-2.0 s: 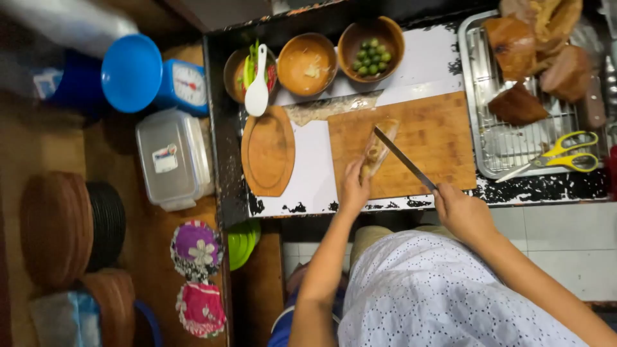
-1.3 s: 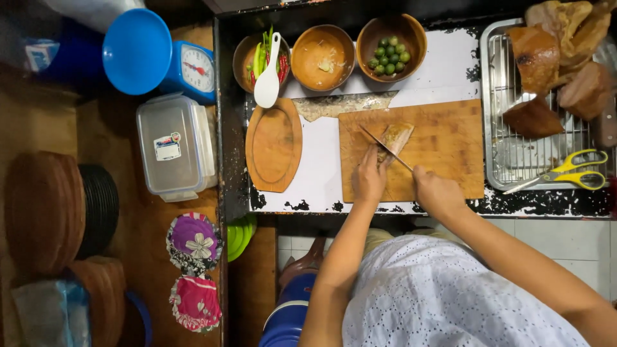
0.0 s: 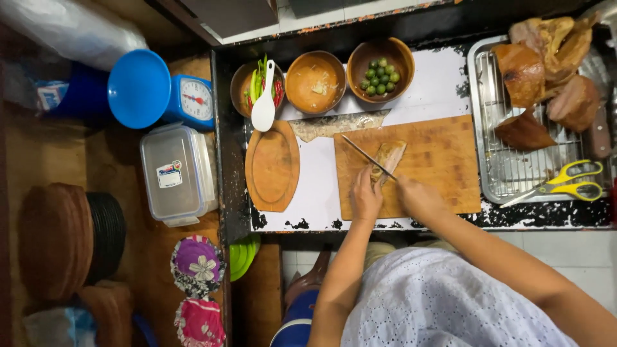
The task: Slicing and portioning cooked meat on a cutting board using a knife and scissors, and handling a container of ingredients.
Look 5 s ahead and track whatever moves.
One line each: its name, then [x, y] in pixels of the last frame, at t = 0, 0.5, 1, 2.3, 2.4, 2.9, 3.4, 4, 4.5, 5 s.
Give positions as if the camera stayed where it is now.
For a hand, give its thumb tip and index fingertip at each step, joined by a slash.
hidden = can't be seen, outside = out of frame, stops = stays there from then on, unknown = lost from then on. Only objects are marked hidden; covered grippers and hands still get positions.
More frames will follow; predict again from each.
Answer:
black-handled serrated knife: [374, 162] [375, 161] [370, 161] [409, 185] [410, 185] [414, 193] [411, 193] [435, 171] [444, 160] [444, 160]
cooked pork piece with skin: [388, 159] [388, 159] [388, 160] [395, 160] [396, 162] [400, 172] [401, 171] [396, 172] [392, 178] [390, 173]
left hand: [379, 182]/[371, 165] [379, 182]/[372, 167] [379, 183]/[372, 170] [384, 192]/[383, 182] [400, 201]/[386, 183] [391, 188]/[387, 175] [392, 184]/[385, 175] [391, 183]/[384, 174] [400, 212]/[379, 175] [384, 191]/[378, 170]
right hand: [402, 190]/[402, 185] [406, 191]/[402, 185] [398, 185]/[396, 178] [430, 215]/[440, 217] [432, 216]/[440, 220] [439, 225]/[448, 228] [435, 226]/[443, 228] [446, 202]/[454, 203] [571, 185]/[571, 176] [582, 200]/[587, 192]

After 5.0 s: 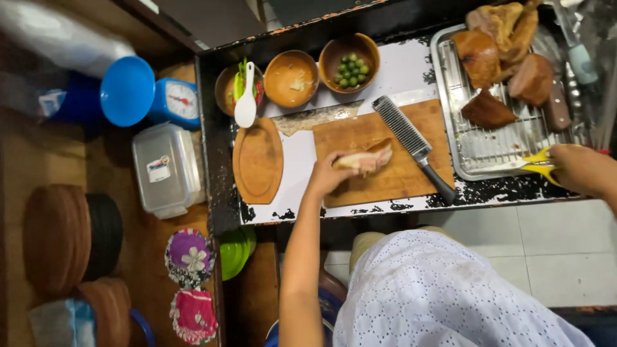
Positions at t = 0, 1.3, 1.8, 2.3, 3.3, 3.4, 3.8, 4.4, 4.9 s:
yellow-handled scissors: [532, 164] [396, 165] [379, 176] [363, 182] [434, 143] [427, 143] [413, 160] stops
small bony pork piece: hidden hidden [349, 173] [342, 182] [337, 163] stops
clear clip-on container lid: [162, 169] [162, 169] [162, 169] [162, 169] [162, 169] [162, 169] [159, 166] [129, 179] [140, 205]
left hand: [357, 173]/[351, 154] [357, 170]/[363, 151] [351, 180]/[356, 161] [344, 189]/[349, 171] [340, 171]/[342, 177] [337, 174]/[332, 175] [194, 194]/[181, 172] [132, 209]/[122, 201] [183, 198]/[199, 205]
right hand: [551, 172]/[556, 165] [416, 170]/[416, 162] [398, 178]/[397, 172] [388, 182]/[384, 180] [458, 153]/[465, 157] [443, 149]/[465, 156] [428, 155]/[432, 143] [436, 154]/[441, 147] [299, 121]/[289, 119]

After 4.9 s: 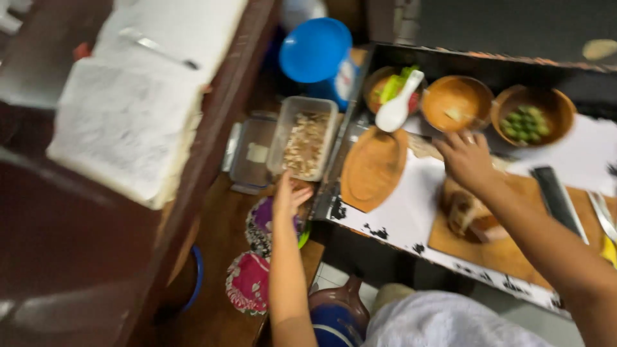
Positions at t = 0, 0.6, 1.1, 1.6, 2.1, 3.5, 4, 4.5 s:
clear plastic container: [303, 139] [300, 149] [418, 165] [482, 181] [494, 181] [470, 189] [552, 245] [430, 170]
white plastic rice paddle: [396, 107] [396, 105] [437, 124] [509, 142] [516, 152] [485, 211] [590, 296] [463, 218]
left hand: [291, 169]/[292, 180] [291, 187]/[267, 176] [404, 218]/[363, 185] [458, 235]/[404, 196] [477, 238]/[414, 201] [463, 249]/[405, 218] outside/[364, 270] [356, 233]/[349, 191]
right hand: [447, 150]/[437, 144] [405, 97]/[401, 94] [467, 145]/[468, 146] [546, 165]/[542, 168] [545, 176]/[539, 179] [526, 244]/[525, 243] outside [514, 256]/[496, 230]

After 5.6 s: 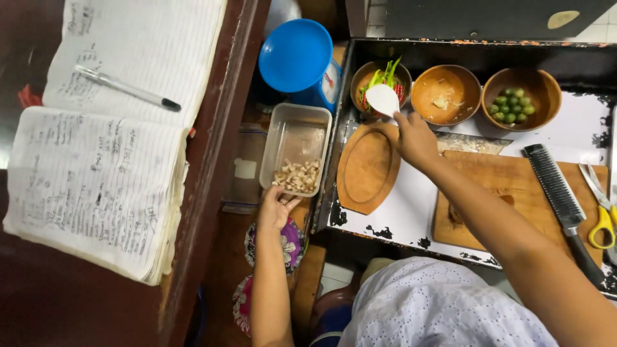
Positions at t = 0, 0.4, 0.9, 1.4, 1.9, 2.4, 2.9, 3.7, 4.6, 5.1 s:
black-handled serrated knife: [562, 204] [562, 204] [564, 198] [574, 198] [582, 240] [552, 238] [539, 222] [521, 191] [512, 195] [512, 193]
cooked pork piece with skin: [504, 201] [504, 201] [504, 201] [498, 210] [523, 206] [519, 208] [522, 208] [523, 204] [525, 206] [521, 209]
small bony pork piece: [456, 212] [456, 212] [466, 191] [447, 199] stops
left hand: [284, 182]/[276, 182] [286, 196]/[261, 190] [479, 222]/[486, 195] [509, 219]/[494, 191] [529, 211]/[501, 187] [514, 212]/[506, 192] [518, 212]/[512, 193] [517, 210]/[514, 190] stops
right hand: [397, 132]/[396, 115] [454, 147]/[458, 131] [559, 240]/[575, 230] [573, 236]/[582, 227] [586, 287]/[588, 282] [562, 286]/[565, 278] [549, 264]/[551, 259] [538, 234]/[536, 228] stops

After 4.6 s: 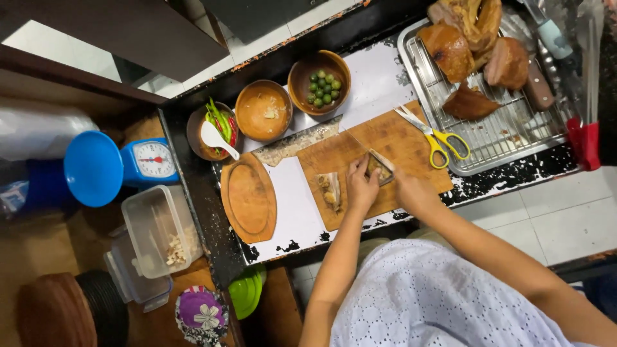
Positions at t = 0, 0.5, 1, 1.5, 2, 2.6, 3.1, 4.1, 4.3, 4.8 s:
black-handled serrated knife: [374, 157] [374, 155] [369, 150] [377, 155] [419, 136] [410, 147] stops
wooden-handled cleaver: [535, 79] [535, 79] [535, 79] [535, 79] [535, 79] [535, 79] [541, 27] outside [570, 85] [401, 182]
right hand: [401, 186]/[399, 178] [401, 185]/[400, 179] [397, 181]/[396, 173] [402, 188]/[401, 182] [432, 174]/[434, 161] [535, 97]/[544, 72] [546, 76]/[568, 48] [612, 138]/outside [539, 154]/[562, 138] [430, 217]/[438, 214]

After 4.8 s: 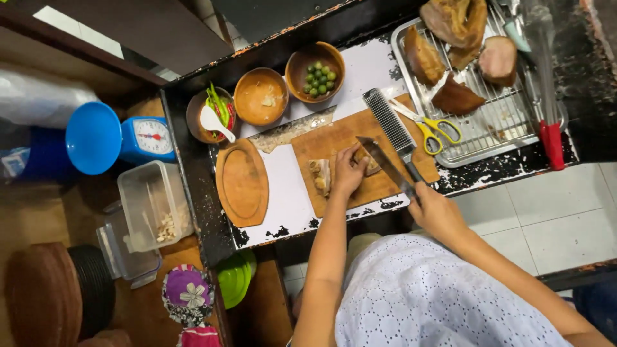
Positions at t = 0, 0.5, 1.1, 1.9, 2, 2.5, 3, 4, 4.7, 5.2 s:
yellow-handled scissors: [427, 125] [427, 125] [427, 125] [427, 125] [427, 125] [427, 125] [427, 125] [422, 124] [378, 183] [391, 205]
wooden-handled cleaver: [386, 164] [378, 159] [372, 154] [386, 150] [378, 143] [386, 157] [418, 159] [376, 153] stops
cooked pork piece with skin: [368, 163] [369, 159] [368, 161] [388, 183] [380, 173] [377, 164] [371, 153] [350, 159] [348, 157] [346, 155]
left hand: [368, 159]/[359, 143] [371, 162]/[361, 146] [371, 162]/[356, 142] [364, 165]/[361, 151] [379, 182]/[369, 153] [374, 175]/[368, 147] [376, 164]/[359, 142] [362, 162]/[339, 148] [354, 166]/[331, 149] [352, 163]/[327, 149]
right hand: [412, 199]/[420, 197] [400, 189]/[408, 189] [391, 181]/[399, 178] [402, 181]/[412, 182] [397, 172]/[406, 174] [406, 190]/[415, 192] [429, 195]/[431, 200] [432, 140]/[438, 128] [392, 202]/[389, 198] [392, 226]/[398, 224]

